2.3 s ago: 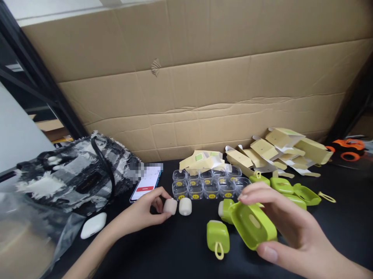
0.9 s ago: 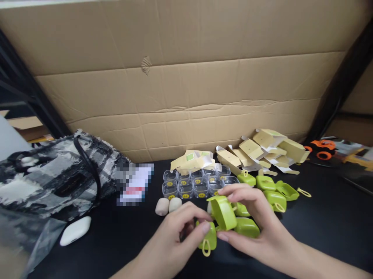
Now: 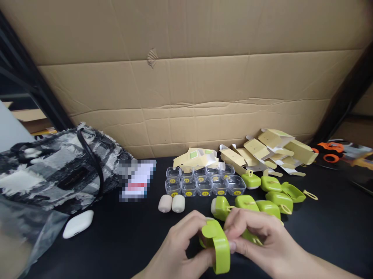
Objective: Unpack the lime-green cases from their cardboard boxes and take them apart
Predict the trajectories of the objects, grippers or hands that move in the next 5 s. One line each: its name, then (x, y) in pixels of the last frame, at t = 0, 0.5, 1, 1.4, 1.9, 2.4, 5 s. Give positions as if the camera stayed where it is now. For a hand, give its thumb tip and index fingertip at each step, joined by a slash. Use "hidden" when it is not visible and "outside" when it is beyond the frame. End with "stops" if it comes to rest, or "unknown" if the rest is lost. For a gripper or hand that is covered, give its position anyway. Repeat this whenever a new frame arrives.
lime-green case: (217, 245) (227, 252) (317, 211) (312, 209) stops
lime-green case: (212, 234) (212, 234) (212, 234) (212, 234) (212, 234) (208, 235) (219, 260)
pale yellow loop strap: hidden hidden (214, 226) (223, 239) (318, 184) (310, 195) (310, 195)
pale yellow loop strap: (211, 247) (211, 247) (211, 247) (211, 247) (211, 247) (209, 243) (229, 249)
left hand: (222, 248)/(221, 247) (214, 253)/(215, 249) (206, 229)/(205, 233) (211, 237)/(213, 241) (217, 267)/(210, 208) (203, 251)/(213, 227) outside/(218, 245)
right hand: (226, 240)/(231, 250) (227, 261)/(215, 258) (315, 220)/(333, 221) (272, 226)/(271, 217) (323, 188)/(323, 190) (304, 187)/(301, 172) (231, 276)/(215, 244)

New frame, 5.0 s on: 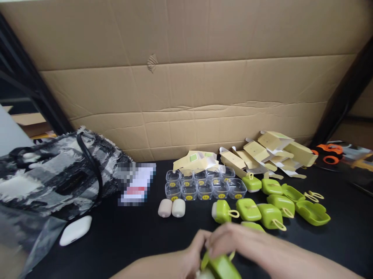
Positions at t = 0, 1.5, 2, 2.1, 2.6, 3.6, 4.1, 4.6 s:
lime-green case: (221, 267) (226, 255) (222, 231) (219, 230) (220, 229) (224, 250) (224, 247) (224, 244)
white rounded insert: (205, 275) (194, 210) (193, 209) stops
pale yellow loop strap: (231, 255) (226, 253) (220, 226) (216, 223) (205, 223) (209, 250) (259, 175) (301, 189)
left hand: outside/(219, 251) (190, 217)/(200, 215) (197, 217)/(204, 209) (202, 220)/(212, 212) (210, 226)/(220, 213) outside/(220, 227) unknown
right hand: outside/(217, 250) (229, 259)/(227, 253) (230, 241)/(227, 232) (230, 241)/(225, 229) (233, 237)/(223, 228) (230, 247)/(247, 260) (265, 183)/(270, 183) (294, 175)/(295, 178)

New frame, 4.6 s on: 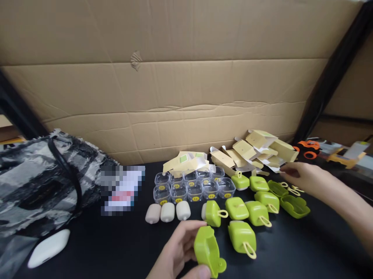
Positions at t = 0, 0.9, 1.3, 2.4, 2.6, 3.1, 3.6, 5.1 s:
lime-green case: (209, 251) (279, 180) (276, 184) (279, 187) stops
lime-green case: (213, 213) (213, 213) (213, 213) (205, 260) (208, 270) (208, 269) outside (231, 211)
white rounded insert: (204, 212) (204, 212) (204, 212) (194, 266) (196, 278) outside outside (197, 211)
left hand: (207, 270)/(206, 228) (200, 260)/(205, 221) (204, 260)/(208, 224) (212, 278)/(215, 235) outside/(215, 245) outside/(221, 250) outside (200, 215)/(199, 209)
right hand: (277, 172)/(279, 175) (268, 177)/(272, 166) (263, 175)/(268, 164) outside/(188, 258) outside/(189, 268) outside/(181, 278) outside (232, 228)/(231, 190)

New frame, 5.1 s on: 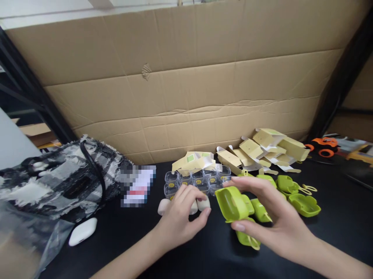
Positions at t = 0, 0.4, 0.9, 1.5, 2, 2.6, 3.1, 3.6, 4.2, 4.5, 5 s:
lime-green case: (234, 204) (209, 224) (214, 235) (222, 235) (217, 228) (222, 232) (299, 185) (306, 197) (305, 200) stops
lime-green case: (247, 234) (247, 234) (247, 234) (247, 234) (247, 234) (247, 234) (247, 234) (247, 234) (247, 234) (242, 233) (204, 229)
pale yellow loop strap: hidden (219, 215) (222, 227) (223, 232) (224, 237) (244, 217) (328, 187) (331, 192) (326, 192) stops
pale yellow loop strap: (254, 243) (254, 243) (254, 243) (254, 243) (254, 243) (254, 243) (254, 243) (254, 243) (254, 243) (253, 242) (220, 215)
left hand: (206, 208)/(206, 203) (220, 227)/(216, 221) (218, 237)/(215, 236) (219, 243)/(216, 233) (226, 254)/(222, 213) (220, 235)/(213, 215) (211, 221)/(215, 223) (212, 223)/(217, 226) (215, 225)/(219, 231) (221, 230)/(219, 236) (200, 206)/(221, 235)
right hand: (234, 218)/(233, 184) (224, 231)/(215, 205) (219, 232)/(227, 237) (225, 252)/(207, 233) (226, 236)/(218, 232) (233, 238)/(219, 215) (300, 196)/(292, 173) (310, 197)/(305, 174) (307, 183)/(302, 177) (253, 255)/(238, 226) (229, 240)/(206, 213)

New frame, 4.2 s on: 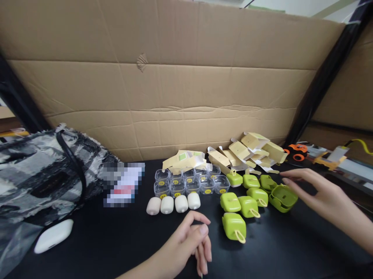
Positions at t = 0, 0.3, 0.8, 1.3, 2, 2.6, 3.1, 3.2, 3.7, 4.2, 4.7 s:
lime-green case: (234, 226) (233, 228) (201, 224) (207, 237) (215, 219) (200, 218) (192, 234) (192, 234) (192, 234) (203, 237) (200, 250)
pale pink rounded insert: hidden hidden (192, 229) (198, 245) (192, 225) (190, 229) (196, 221) (198, 221) (214, 224) (205, 202) (205, 200)
pale yellow loop strap: (240, 236) (240, 237) (212, 213) (211, 226) hidden hidden hidden hidden hidden hidden hidden
left hand: (206, 223)/(209, 228) (212, 227)/(209, 233) (193, 204)/(212, 232) (217, 265)/(212, 222) (204, 247)/(196, 220) (207, 240)/(196, 222) (198, 240)/(201, 210) (200, 240)/(199, 207) (212, 265)/(201, 219) (192, 251)/(211, 249) (188, 250)/(212, 243)
right hand: (286, 183)/(281, 177) (239, 249)/(227, 222) (220, 236)/(200, 210) (216, 259)/(204, 248) (223, 236)/(216, 210) (213, 243)/(203, 229) (210, 245)/(215, 256) (212, 245)/(209, 242) (221, 232)/(212, 221) (221, 208)/(202, 206) (218, 205)/(202, 203)

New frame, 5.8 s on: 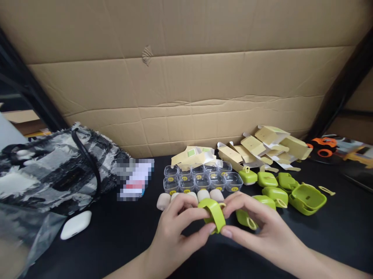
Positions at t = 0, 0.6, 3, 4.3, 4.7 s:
lime-green case: (213, 215) (211, 221) (328, 217) stops
lime-green case: (245, 216) (245, 216) (245, 216) (246, 218) (220, 230)
pale yellow loop strap: (222, 205) (221, 218) (228, 240) (311, 189) (311, 189)
left hand: (207, 221)/(212, 219) (214, 227)/(220, 222) (220, 244)/(222, 245) (223, 241)/(228, 244) (212, 220)/(225, 227)
right hand: (225, 229)/(225, 219) (224, 218)/(230, 223) unknown

